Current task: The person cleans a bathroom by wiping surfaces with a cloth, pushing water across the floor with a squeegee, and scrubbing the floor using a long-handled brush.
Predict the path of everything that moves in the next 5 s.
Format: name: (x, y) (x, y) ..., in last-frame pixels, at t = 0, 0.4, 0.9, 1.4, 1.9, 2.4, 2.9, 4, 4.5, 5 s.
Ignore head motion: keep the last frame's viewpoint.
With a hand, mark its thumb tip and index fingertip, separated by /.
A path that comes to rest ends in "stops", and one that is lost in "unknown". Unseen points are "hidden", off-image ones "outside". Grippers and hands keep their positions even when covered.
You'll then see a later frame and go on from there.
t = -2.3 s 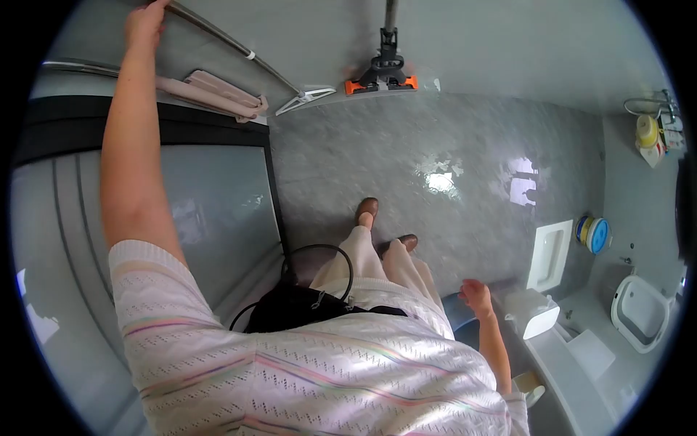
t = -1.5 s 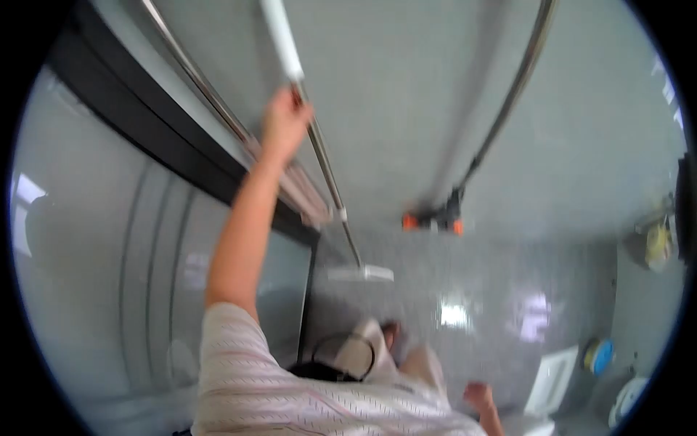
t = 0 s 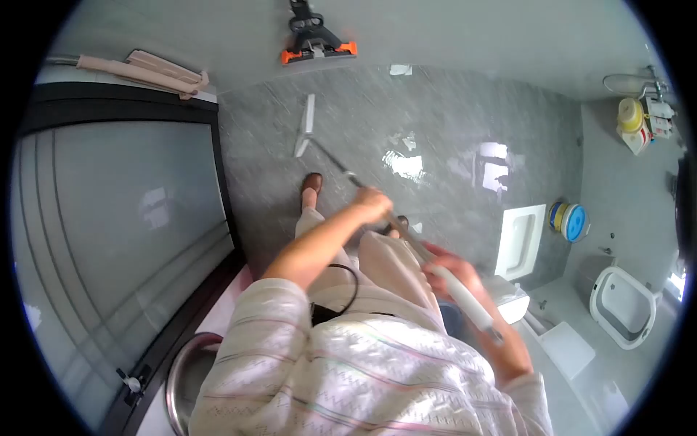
long-handled white floor squeegee: (365, 189) (479, 235) (333, 255) (461, 260) (409, 300) (495, 260) (440, 236) (453, 164) (494, 183) (484, 204)
left hand: (379, 213)/(385, 212) (481, 267)/(485, 266) (329, 252)/(332, 245) (472, 274)/(477, 271) (410, 294)/(412, 290) (501, 272)/(504, 271) (449, 257)/(450, 256) (457, 184)/(458, 184) (494, 213)/(492, 214) (478, 238)/(476, 240)
right hand: (434, 264)/(423, 245) (529, 331)/(525, 308) (395, 301)/(380, 280) (529, 345)/(521, 320) (482, 338)/(469, 320) (551, 348)/(548, 320) (502, 327)/(496, 303) (524, 241)/(511, 222) (534, 288)/(526, 262) (506, 310)/(499, 289)

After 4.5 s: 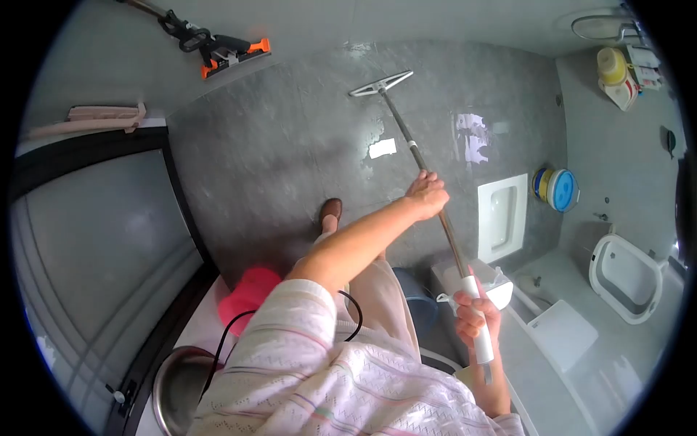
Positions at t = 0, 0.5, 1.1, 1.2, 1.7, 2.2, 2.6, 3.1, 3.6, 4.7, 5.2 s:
long-handled white floor squeegee: (420, 163) (415, 191) (372, 223) (410, 239) (502, 262) (476, 268) (463, 275) (441, 283) (443, 265) (504, 270) (564, 265)
left hand: (434, 199)/(433, 201) (421, 231)/(420, 233) (380, 250)/(381, 247) (412, 267)/(414, 266) (494, 294)/(502, 291) (467, 291)/(469, 289) (459, 312)/(462, 310) (444, 319)/(444, 317) (444, 306)/(442, 305) (479, 265)/(493, 259) (395, 144)/(392, 142)
right hand: (477, 301)/(469, 264) (445, 325)/(440, 298) (438, 337)/(431, 308) (463, 353)/(459, 324) (505, 380)/(513, 352) (496, 380)/(498, 349) (490, 390)/(487, 369) (467, 375)/(463, 366) (467, 361)/(462, 352) (503, 370)/(501, 350) (546, 339)/(543, 324)

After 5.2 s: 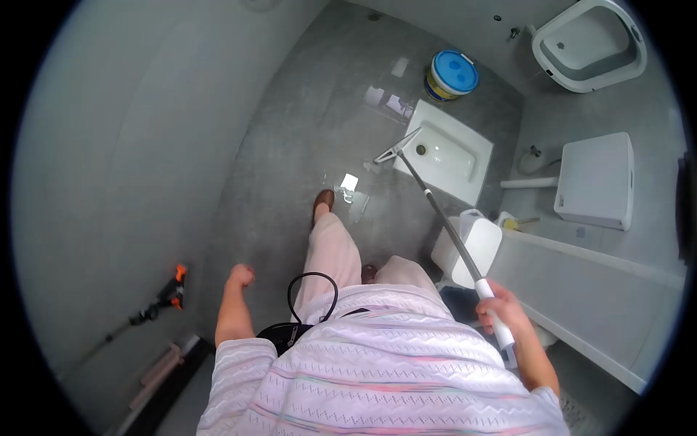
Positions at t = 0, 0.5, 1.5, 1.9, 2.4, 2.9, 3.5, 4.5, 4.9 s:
long-handled white floor squeegee: (438, 208) (450, 162) (496, 114) (479, 102) (470, 91) (451, 96) (334, 108) (238, 131) (238, 131)
white cleaner bottle with flip cap: hidden hidden hidden hidden hidden hidden (581, 19) (410, 74) (345, 79)
left hand: (251, 274)/(252, 272) (306, 88)/(309, 85) unknown
right hand: (483, 305)/(477, 283) (502, 208)/(494, 200) (519, 69)/(518, 75) (504, 48)/(497, 49) (495, 29)/(484, 31) (472, 26)/(460, 34) (289, 19)/(285, 52) (176, 122)/(173, 134) (268, 76)/(277, 103)

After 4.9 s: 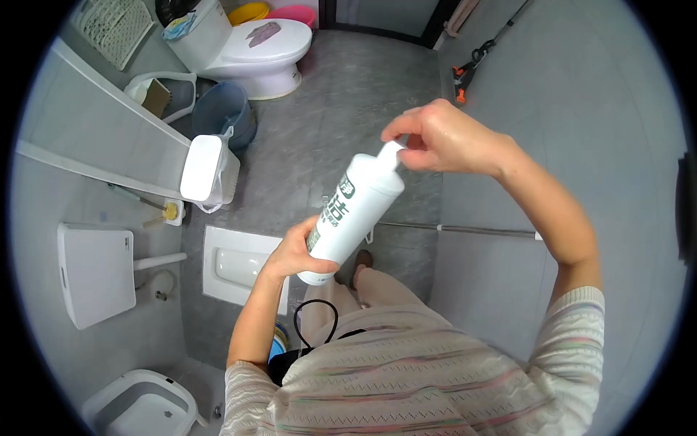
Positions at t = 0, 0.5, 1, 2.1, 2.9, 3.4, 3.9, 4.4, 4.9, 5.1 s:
white cleaner bottle with flip cap: (351, 215) (385, 215) (402, 210) (334, 120) (309, 102) (308, 89) (302, 111) (295, 111) (296, 131) (311, 130)
left hand: (340, 267)/(340, 224) (362, 258)/(361, 217) (382, 254)/(383, 213) (338, 132)/(331, 130) (311, 110)/(300, 113) (311, 96)/(300, 101) (305, 117)/(296, 121) (301, 119)/(291, 123) (300, 140)/(288, 144) (310, 139)/(298, 139)
right hand: (413, 155)/(397, 136) (444, 165)/(432, 154) (468, 161)/(457, 155) (454, 218)/(447, 217) (449, 205)/(444, 205) (448, 202)/(443, 201) stops

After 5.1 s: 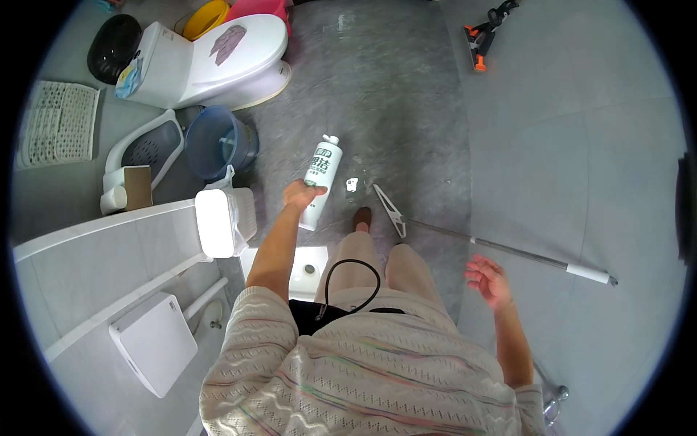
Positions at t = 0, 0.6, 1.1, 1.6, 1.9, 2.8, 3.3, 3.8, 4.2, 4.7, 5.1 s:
white cleaner bottle with flip cap: (320, 183) (371, 163) (351, 195) (295, 193) (290, 211) (318, 148) (383, 157) (441, 44) (430, 47) (431, 63) (408, 149)
left hand: (322, 191)/(308, 189) (373, 172)/(357, 166) (353, 202)/(338, 195) (302, 198)/(290, 199) (297, 217)/(286, 220) (324, 154)/(313, 156) (390, 161)/(379, 160) (448, 44)/(440, 48) (437, 46)/(431, 48) (437, 70)/(426, 68) (414, 162)/(400, 149)
right hand: (481, 264)/(476, 257) (479, 275)/(475, 269) (479, 278)/(473, 272) (478, 264)/(473, 258) (475, 257)/(469, 251) (476, 263)/(471, 259) (495, 269)/(490, 264) (517, 200)/(512, 198) (522, 176)/(515, 175) (520, 196)/(513, 192) (502, 281)/(497, 274)

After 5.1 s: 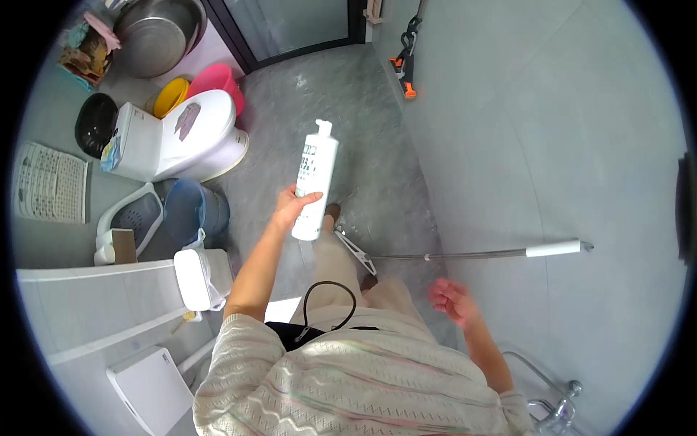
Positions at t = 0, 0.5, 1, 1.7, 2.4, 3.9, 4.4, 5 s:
long-handled white floor squeegee: (446, 256) (446, 256) (444, 264) (448, 254) (372, 265) stops
white cleaner bottle with flip cap: (315, 184) (313, 197) (331, 106) (221, 201) (188, 409) hidden hidden hidden
left hand: (319, 194)/(312, 187) (317, 205)/(310, 200) (327, 118)/(327, 112) (235, 231)/(233, 199) (216, 423)/(200, 412) unknown
right hand: (444, 286)/(438, 281) (433, 266)/(428, 263) (481, 251)/(484, 243) (483, 256)/(481, 252) (299, 284)/(312, 285) (240, 418)/(239, 414) (260, 403)/(258, 399) (262, 428)/(260, 421)

